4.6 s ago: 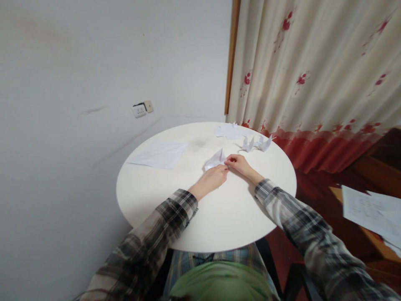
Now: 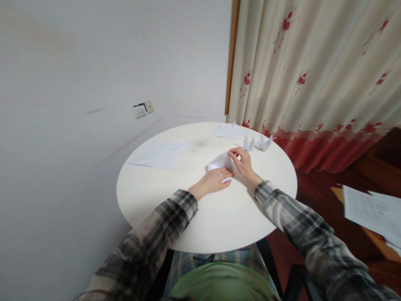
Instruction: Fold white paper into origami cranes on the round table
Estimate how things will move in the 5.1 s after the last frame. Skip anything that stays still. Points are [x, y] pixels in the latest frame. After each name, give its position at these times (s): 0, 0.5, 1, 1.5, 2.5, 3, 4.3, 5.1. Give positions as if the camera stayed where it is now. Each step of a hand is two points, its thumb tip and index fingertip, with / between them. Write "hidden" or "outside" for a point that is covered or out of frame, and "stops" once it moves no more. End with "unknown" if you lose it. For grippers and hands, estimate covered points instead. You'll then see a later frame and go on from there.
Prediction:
right hand: [230, 153]/[228, 155] [229, 154]/[227, 155] [229, 166]/[231, 164] [228, 163]/[232, 164] [229, 162]/[230, 163] [229, 162]/[230, 162] [228, 153]/[228, 156] [228, 156]/[227, 156]

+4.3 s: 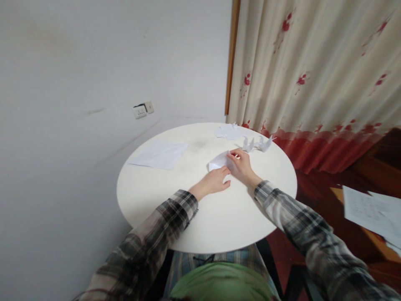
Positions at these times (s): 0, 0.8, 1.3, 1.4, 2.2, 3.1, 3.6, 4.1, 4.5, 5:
right hand: [228, 154]/[228, 156] [228, 156]/[227, 157] [230, 167]/[235, 168] [230, 166]/[236, 168] [232, 167]/[235, 167] [226, 164]/[230, 167] [229, 155]/[228, 158] [232, 150]/[230, 154] [233, 148]/[231, 153] [229, 154]/[229, 153]

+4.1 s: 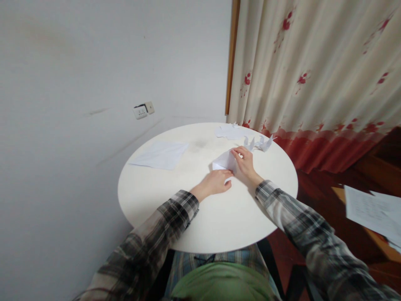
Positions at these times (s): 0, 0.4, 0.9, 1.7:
right hand: [233, 150]/[230, 154] [234, 148]/[232, 153] [230, 153]/[229, 153] [230, 164]/[228, 161]

